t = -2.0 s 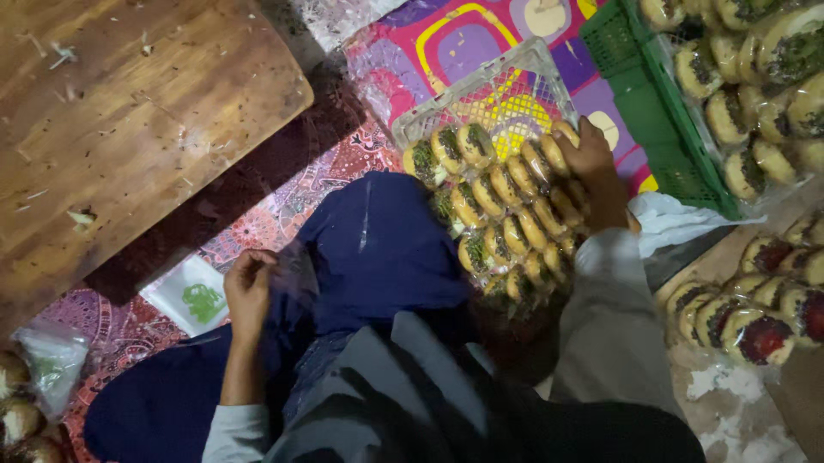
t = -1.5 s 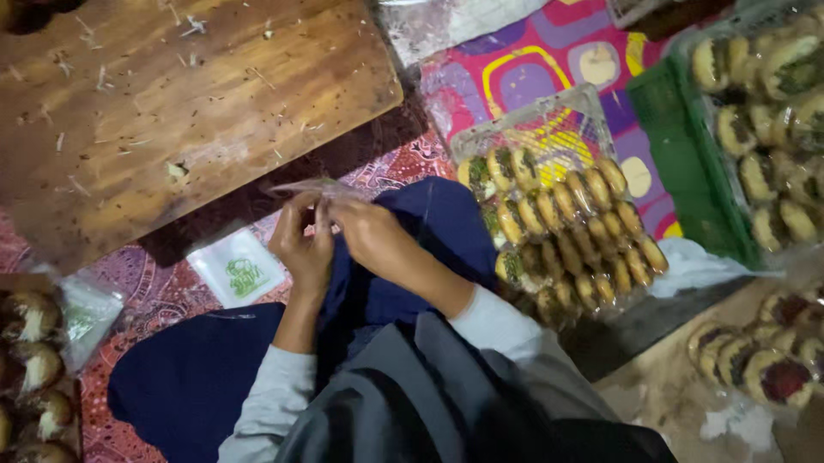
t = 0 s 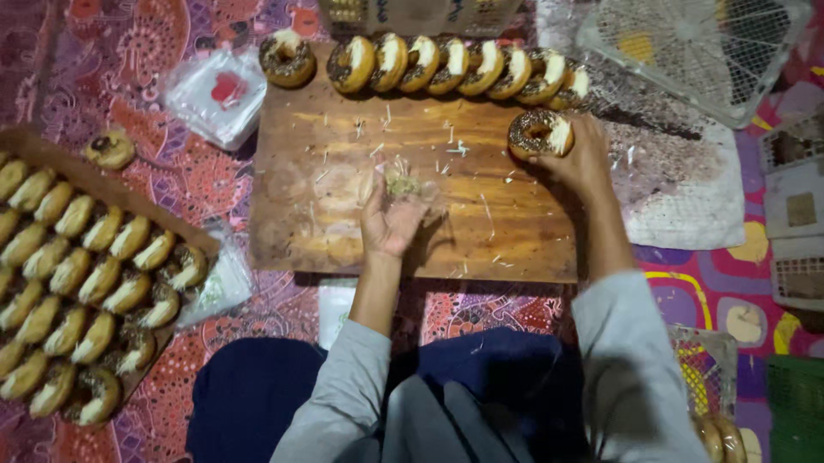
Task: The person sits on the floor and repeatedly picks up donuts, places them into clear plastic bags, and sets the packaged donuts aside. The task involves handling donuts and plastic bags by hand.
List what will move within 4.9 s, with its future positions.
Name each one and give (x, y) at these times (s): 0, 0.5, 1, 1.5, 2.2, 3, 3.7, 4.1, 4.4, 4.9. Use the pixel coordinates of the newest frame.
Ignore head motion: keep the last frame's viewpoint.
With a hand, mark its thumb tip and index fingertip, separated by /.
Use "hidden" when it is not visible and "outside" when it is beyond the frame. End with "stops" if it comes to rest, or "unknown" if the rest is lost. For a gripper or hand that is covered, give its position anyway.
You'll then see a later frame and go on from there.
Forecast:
chocolate sprinkle donut: (538, 134) (418, 267) (415, 320) (385, 310) (348, 338) outside (258, 425) (267, 462) (210, 425) (377, 336)
clear plastic bag with green logo: (407, 190) (389, 225) (369, 257) (377, 303) (339, 336) outside (254, 423) (267, 459) (214, 426) (375, 336)
left hand: (379, 180)/(382, 161) (356, 219)/(369, 185) (353, 242)/(347, 242) (420, 318)/(379, 273) (405, 383)/(401, 370) (223, 441)/(233, 429) (233, 456)/(230, 437) (224, 437)/(248, 426) (202, 453)/(213, 461) (336, 340)/(328, 332)
right hand: (529, 166)/(563, 116) (409, 288)/(448, 236) (409, 331)/(449, 281) (405, 317)/(423, 279) (391, 325)/(388, 288) outside (299, 423)/(291, 383) (286, 404)/(283, 404) (278, 402)/(290, 404) (387, 318)/(396, 306)

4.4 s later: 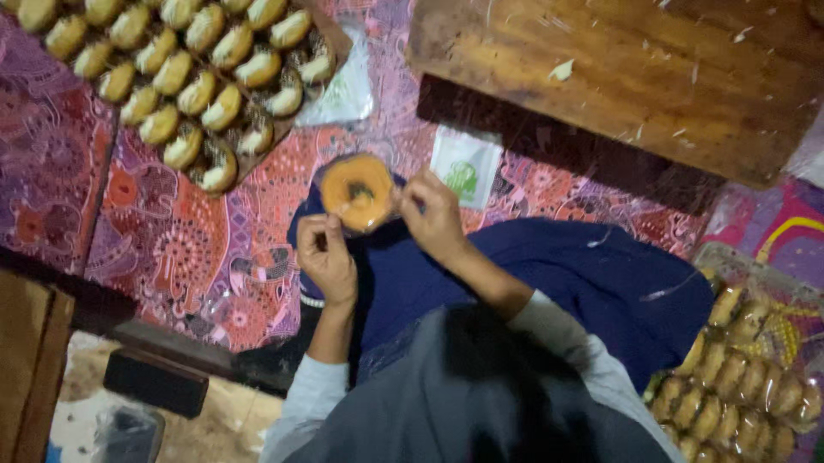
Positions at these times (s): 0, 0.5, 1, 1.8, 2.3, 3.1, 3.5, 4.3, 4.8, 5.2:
chocolate sprinkle donut: (357, 192) (484, 189) (535, 204) stops
chocolate sprinkle donut: (811, 4) (811, 4) (811, 4) (811, 4) (793, 17) (658, 82) (547, 99) (374, 247) (375, 238) (369, 243)
clear plastic bag with green logo: (359, 194) (483, 189) (535, 204) stops
clear plastic bag with green logo: hidden hidden (462, 174) (615, 125) (629, 37) (655, 56) (548, 99) (373, 241) (374, 232) (368, 239)
left hand: (333, 222)/(337, 234) (447, 179)/(441, 169) (467, 165)/(469, 151) (593, 144)/(585, 99) (617, 1)/(633, 3) (621, 60)/(618, 36) (567, 185)/(576, 160) (352, 222)/(358, 215) stops
right hand: (405, 202)/(414, 209) (494, 178)/(502, 172) (481, 158)/(491, 148) (601, 162)/(633, 119) (766, 62)/outside (647, 106)/(722, 48) (562, 125)/(581, 75) (370, 229)/(366, 215) (389, 209)/(387, 189) (372, 219)/(361, 202)

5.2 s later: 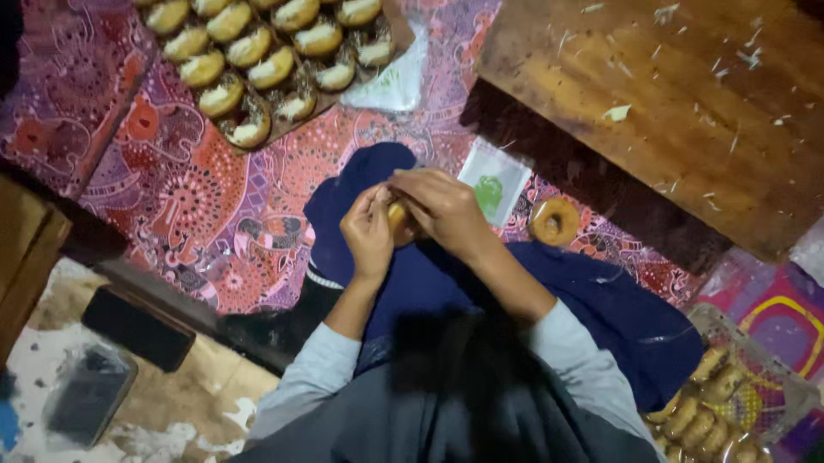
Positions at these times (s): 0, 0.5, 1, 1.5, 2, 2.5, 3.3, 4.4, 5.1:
chocolate sprinkle donut: (402, 220) (408, 194) (416, 221) (429, 229) (415, 235) (409, 234) (420, 217) (571, 222) (571, 222)
clear plastic bag with green logo: (402, 216) (407, 192) (414, 218) (427, 229) (413, 234) (408, 231) (419, 217) (571, 222) (571, 222)
clear plastic bag with green logo: hidden hidden hidden hidden hidden hidden hidden (493, 167) (549, 113)
left hand: (381, 196)/(389, 190) (393, 198)/(395, 185) (389, 200)/(396, 195) (401, 211)/(409, 215) (386, 202)/(396, 211) (378, 201)/(387, 210) (388, 229)/(385, 238) (487, 153)/(470, 119) (511, 144)/(504, 102)
right hand: (413, 196)/(408, 175) (449, 200)/(449, 170) (431, 205)/(415, 188) (467, 151)/(453, 157) (421, 206)/(424, 213) (466, 174)/(473, 142) (445, 226)/(451, 228) (502, 167)/(505, 160) (526, 142)/(557, 92)

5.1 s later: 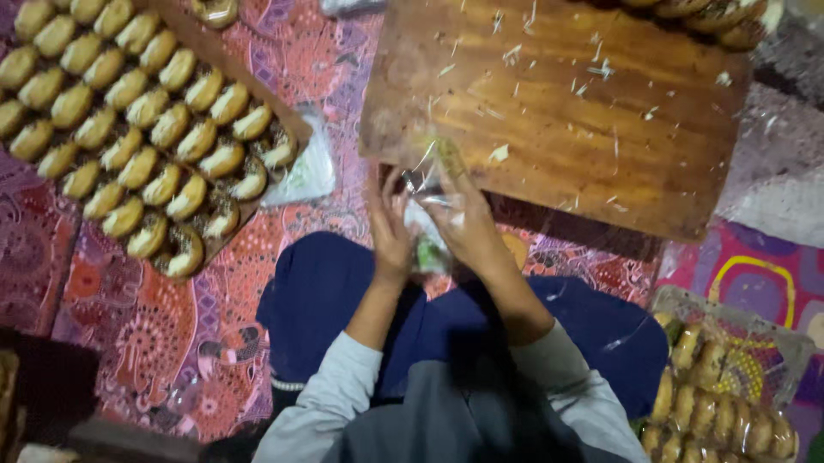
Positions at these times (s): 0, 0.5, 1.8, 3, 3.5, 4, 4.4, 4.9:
chocolate sprinkle donut: hidden outside (388, 171) (327, 303) (339, 303) (343, 306) (367, 290) (517, 237)
clear plastic bag with green logo: (435, 174) (372, 80) (396, 172) (327, 303) (339, 302) (343, 306) (367, 290) (517, 237)
left hand: (410, 209)/(388, 176) (344, 81)/(343, 64) (437, 220)/(436, 199) (310, 284)/(314, 275) (291, 284)/(315, 275) (310, 303)/(313, 320) (344, 301)/(344, 313) (491, 221)/(475, 210)
right hand: (424, 204)/(438, 152) outside (410, 188)/(420, 133) (393, 240)/(384, 224) (354, 270)/(347, 268) (370, 279)/(383, 286) (432, 280)/(435, 270) (527, 231)/(539, 223)

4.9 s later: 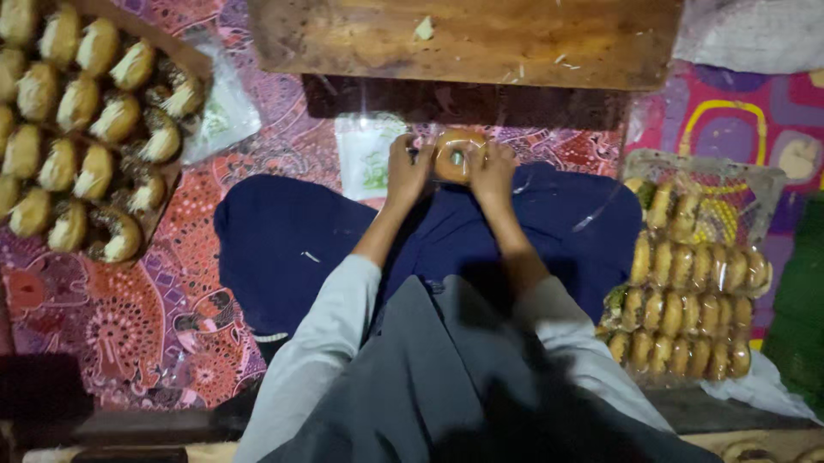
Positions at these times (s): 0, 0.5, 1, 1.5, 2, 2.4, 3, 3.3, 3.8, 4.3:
chocolate sprinkle donut: (458, 156) (471, 157) (800, 210) (730, 201) (716, 230) (716, 230) (716, 230) (716, 230) (716, 230) hidden
clear plastic bag with green logo: (458, 156) (471, 157) (800, 210) (730, 201) (716, 230) (716, 230) (716, 230) (716, 230) (716, 230) hidden
clear plastic bag with green logo: hidden hidden hidden hidden (413, 155) (384, 136) (381, 141) (395, 171) (380, 174) (348, 70)
left hand: (430, 145)/(412, 138) (449, 153)/(443, 137) (432, 131)/(418, 107) (368, 148)/(368, 143) (394, 177)/(380, 159) (370, 161)/(368, 158) (384, 160)/(356, 116) (365, 145)/(365, 122) (366, 140)/(362, 133) (350, 119)/(333, 95)
right hand: (474, 149)/(487, 138) (481, 151)/(490, 131) (781, 217)/outside (708, 207)/(763, 203) (420, 153)/(422, 139) (400, 158)/(418, 103) (383, 120)/(385, 95) (386, 133)/(384, 102) (392, 143)/(385, 133) (341, 122)/(335, 50)

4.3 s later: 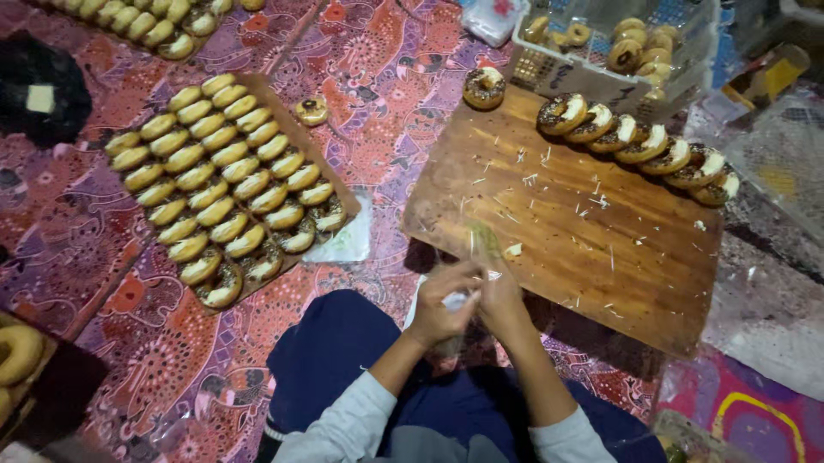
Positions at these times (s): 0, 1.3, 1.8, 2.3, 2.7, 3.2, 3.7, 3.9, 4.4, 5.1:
chocolate sprinkle donut: (484, 87) (460, 137) (451, 190) (432, 251) (404, 293) (344, 360) (361, 353) (350, 343) (367, 358) (454, 321)
clear plastic bag with green logo: (479, 255) (367, 224) (370, 218) (436, 246) (410, 290) (359, 352) (371, 352) (359, 340) (371, 356) (452, 323)
left hand: (468, 285)/(466, 267) (351, 215)/(355, 208) (343, 214)/(356, 206) (437, 261)/(441, 242) (430, 344)/(411, 301) (336, 337)/(347, 335) (346, 345)/(352, 338) (349, 345)/(351, 331) (339, 335)/(348, 335) (432, 315)/(426, 308)
right hand: (457, 283)/(474, 239) (471, 168)/(500, 111) (441, 220)/(474, 181) (436, 278)/(458, 238) (416, 316)/(424, 272) (358, 355)/(361, 349) (386, 315)/(385, 290) (394, 345)/(394, 313) (384, 324)/(378, 324) (467, 312)/(473, 306)

